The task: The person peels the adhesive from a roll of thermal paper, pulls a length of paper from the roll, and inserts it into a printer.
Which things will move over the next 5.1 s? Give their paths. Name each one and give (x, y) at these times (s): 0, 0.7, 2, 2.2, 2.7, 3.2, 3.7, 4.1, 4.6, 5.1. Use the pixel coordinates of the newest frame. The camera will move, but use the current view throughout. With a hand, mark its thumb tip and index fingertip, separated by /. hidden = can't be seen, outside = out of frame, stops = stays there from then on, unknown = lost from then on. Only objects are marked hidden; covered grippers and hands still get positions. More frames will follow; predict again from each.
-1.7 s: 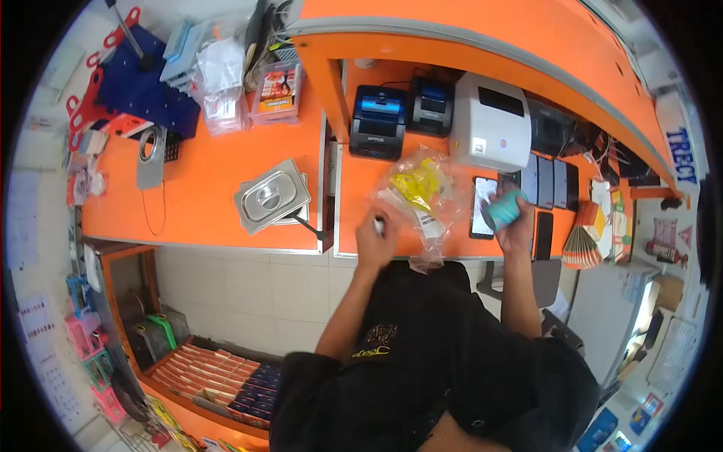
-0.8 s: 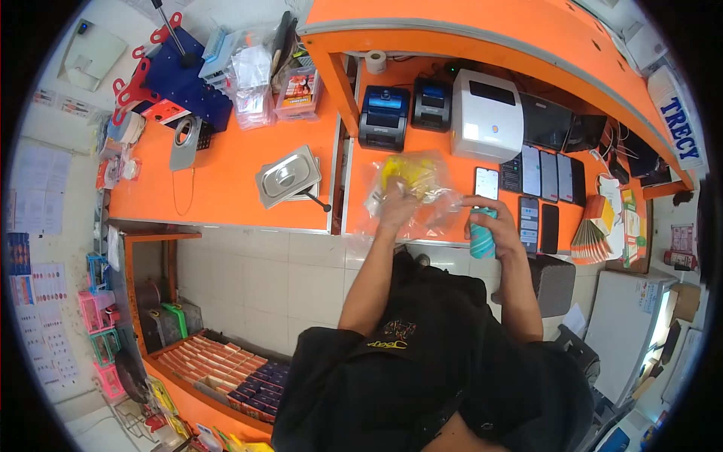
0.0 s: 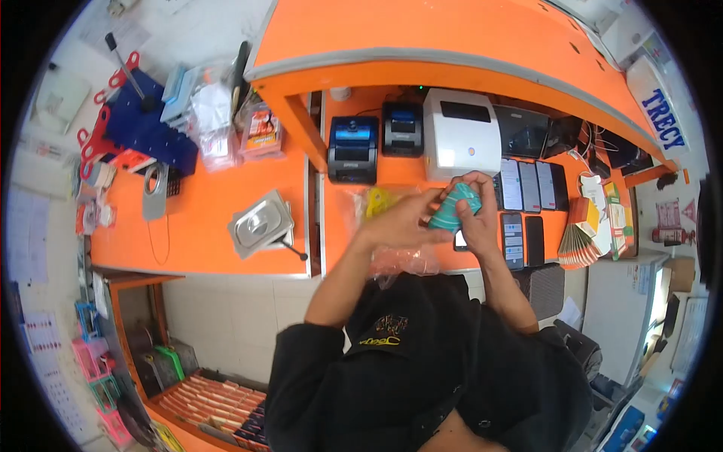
white thermal paper roll: (455, 208) (394, 215) (375, 249) (363, 253) (363, 256) (367, 229) (377, 224) (370, 232) (374, 238) (358, 219)
teal paper wrapper: (455, 208) (394, 215) (377, 249) (366, 251) (368, 254) (367, 229) (377, 222) (368, 223) (372, 245) (382, 218)
left hand: (448, 234)/(452, 202) (405, 230)/(394, 192) (380, 272)/(389, 257) (366, 278)/(385, 265) (360, 276)/(383, 266) (375, 247)/(365, 226) (400, 233)/(391, 210) (381, 233)/(383, 206) (381, 263)/(391, 217) (375, 216)/(371, 204)
right hand: (453, 199)/(463, 181) (413, 216)/(413, 208) (394, 240)/(389, 227) (394, 244)/(389, 233) (383, 236)/(391, 236) (387, 195)/(390, 198) (384, 225)/(382, 220) (402, 210)/(402, 210) (394, 210)/(396, 206) (396, 187)/(401, 195)

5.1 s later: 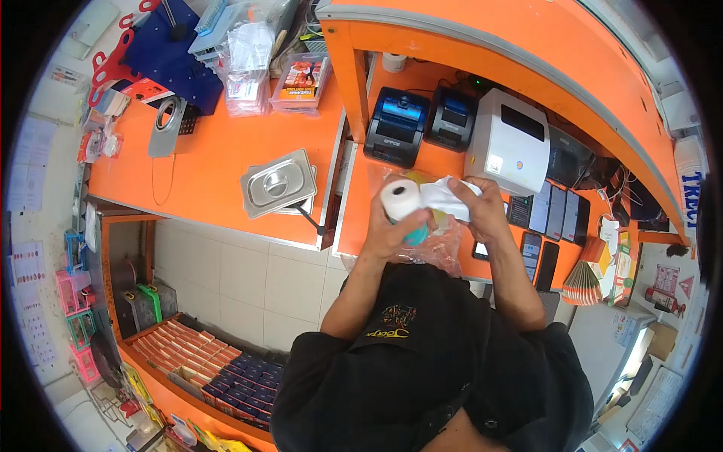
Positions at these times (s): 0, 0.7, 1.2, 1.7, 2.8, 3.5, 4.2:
white thermal paper roll: (404, 210) (406, 196) (412, 195) (404, 197) (420, 219) (403, 215) (423, 243)
teal paper wrapper: (427, 215) (416, 208) (423, 203) (416, 199) (427, 221) (401, 217) (421, 245)
left hand: (425, 214)/(420, 197) (372, 181)/(410, 170) (389, 180)/(397, 168) (383, 178)/(399, 173) (411, 200)/(403, 184) (426, 223)/(420, 208) (429, 272)/(435, 246)
right hand: (448, 184)/(449, 194) (417, 222)/(421, 189) (427, 226)/(434, 190) (435, 205)/(441, 187) (445, 221)/(454, 220) (441, 247)/(460, 244) (427, 228)/(424, 218)

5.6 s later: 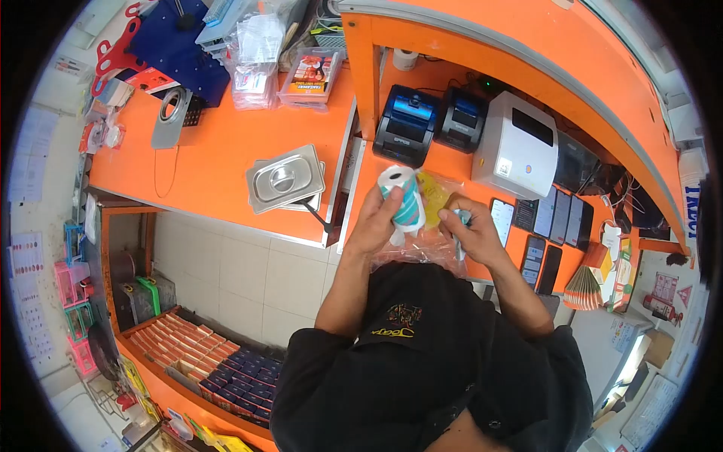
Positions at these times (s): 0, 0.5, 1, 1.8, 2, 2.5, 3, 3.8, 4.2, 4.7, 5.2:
white thermal paper roll: (401, 198) (424, 217) (401, 189) (404, 199) (411, 195) (366, 243) (370, 250) (391, 214) (419, 215) (433, 244) (422, 256)
teal paper wrapper: (406, 208) (424, 219) (400, 195) (415, 214) (422, 207) (502, 270) (434, 251) (438, 240) hidden hidden hidden
clear plastic bag with yellow print: (428, 218) (428, 218) (428, 218) (428, 218) (428, 218) (428, 218) (419, 215) (446, 191) stops
left hand: (393, 186)/(411, 177) (407, 194)/(439, 199) (372, 172)/(406, 171) (393, 177)/(401, 170) (385, 182)/(412, 178) (386, 258)/(369, 232) (384, 262)/(380, 250) (376, 216)/(389, 186) (442, 255)/(430, 187) (469, 282)/(446, 215) (461, 293)/(434, 227)
right hand: (443, 210)/(448, 225) (444, 200)/(441, 192) (437, 234)/(429, 225) (440, 231)/(458, 228) (423, 229)/(439, 226) (499, 272)/(523, 283) (434, 218)/(428, 216) (470, 268)/(462, 252) (450, 229)/(450, 212) (468, 248)/(471, 239) (457, 262)/(463, 250)

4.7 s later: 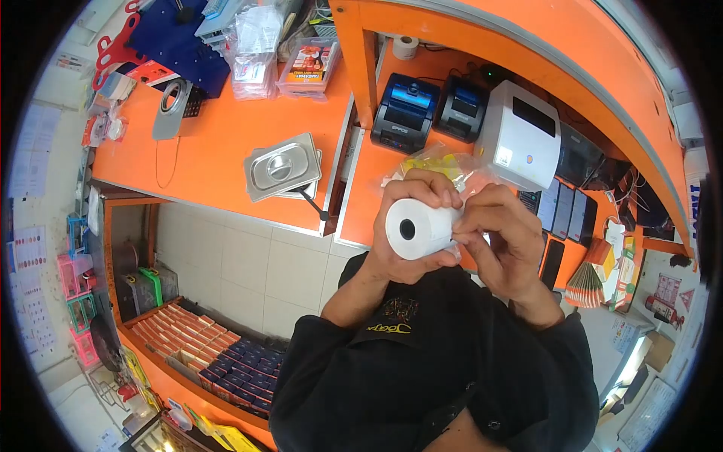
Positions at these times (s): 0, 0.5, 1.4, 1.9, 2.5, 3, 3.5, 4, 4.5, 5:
white thermal paper roll: (420, 228) (407, 240) (409, 238) (412, 231) (414, 224) (403, 215) (396, 212) (400, 225) (399, 229) (388, 228)
left hand: (458, 270)/(434, 198) (449, 281)/(420, 210) (451, 275)/(420, 208) (450, 262)/(422, 201) (447, 262)/(425, 195) (424, 259)/(408, 183) (422, 250)/(404, 179) (433, 266)/(405, 192) (440, 263)/(403, 197) (417, 272)/(382, 200)
right hand: (459, 233)/(460, 224) (445, 248)/(451, 235) (447, 239)/(450, 224) (443, 230)/(450, 218) (445, 232)/(453, 223) (436, 233)/(438, 215) (438, 240)/(443, 230) (428, 239)/(430, 221) (429, 238)/(432, 228) (428, 234)/(433, 216)

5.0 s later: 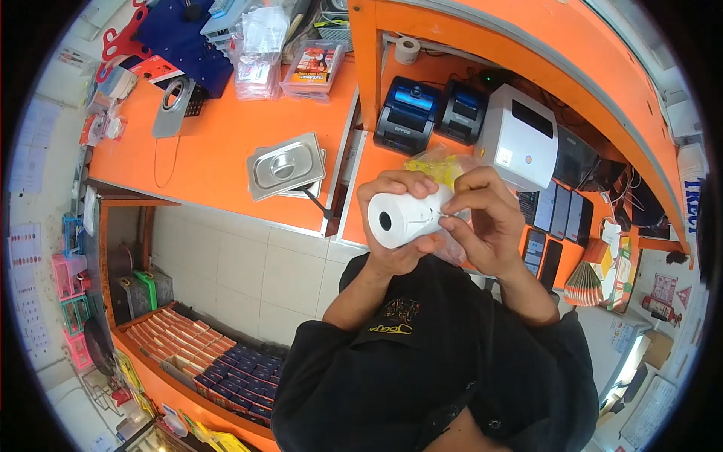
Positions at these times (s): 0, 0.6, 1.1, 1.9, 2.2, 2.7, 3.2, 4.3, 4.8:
left hand: (435, 258)/(399, 188) (450, 260)/(399, 205) (406, 252)/(403, 169) (395, 215)/(410, 168) (401, 219)/(420, 167) (409, 218)/(411, 168) (425, 216)/(415, 171) (430, 235)/(406, 180) (417, 222)/(419, 187)
right hand: (441, 224)/(447, 204) (435, 231)/(440, 219) (443, 216)/(441, 203) (432, 219)/(437, 212) (447, 218)/(446, 205) (440, 217)/(444, 207) (445, 201)/(448, 200) (435, 224)/(443, 216) (437, 229)/(446, 221)

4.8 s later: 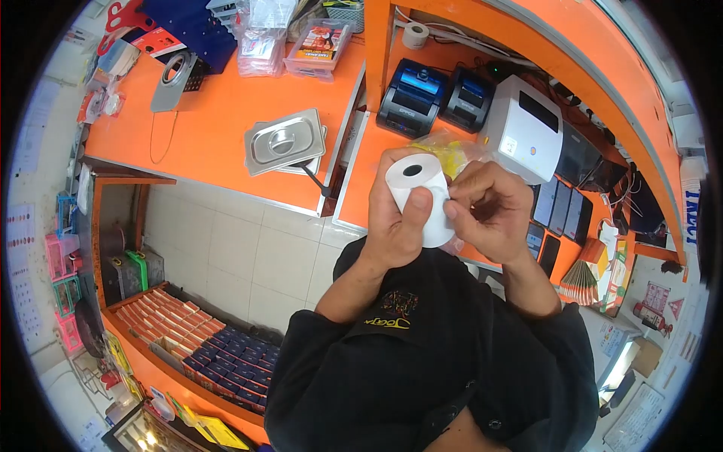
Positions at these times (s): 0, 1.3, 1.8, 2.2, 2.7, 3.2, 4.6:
white thermal paper roll: (421, 198) (432, 204) (440, 201) (446, 209) (444, 233) (451, 253) (452, 239)
left hand: (426, 194)/(427, 161) (440, 210)/(438, 164) (425, 187)/(450, 157) (404, 151)/(458, 156) (435, 282)/(457, 163) (454, 316)/(466, 187) (458, 304)/(472, 176)
right hand: (444, 206)/(454, 197) (459, 203)/(469, 203) (474, 207)/(474, 198) (471, 218)/(470, 207) (476, 232)/(482, 211) (478, 248)/(476, 235) (481, 245)/(478, 230)

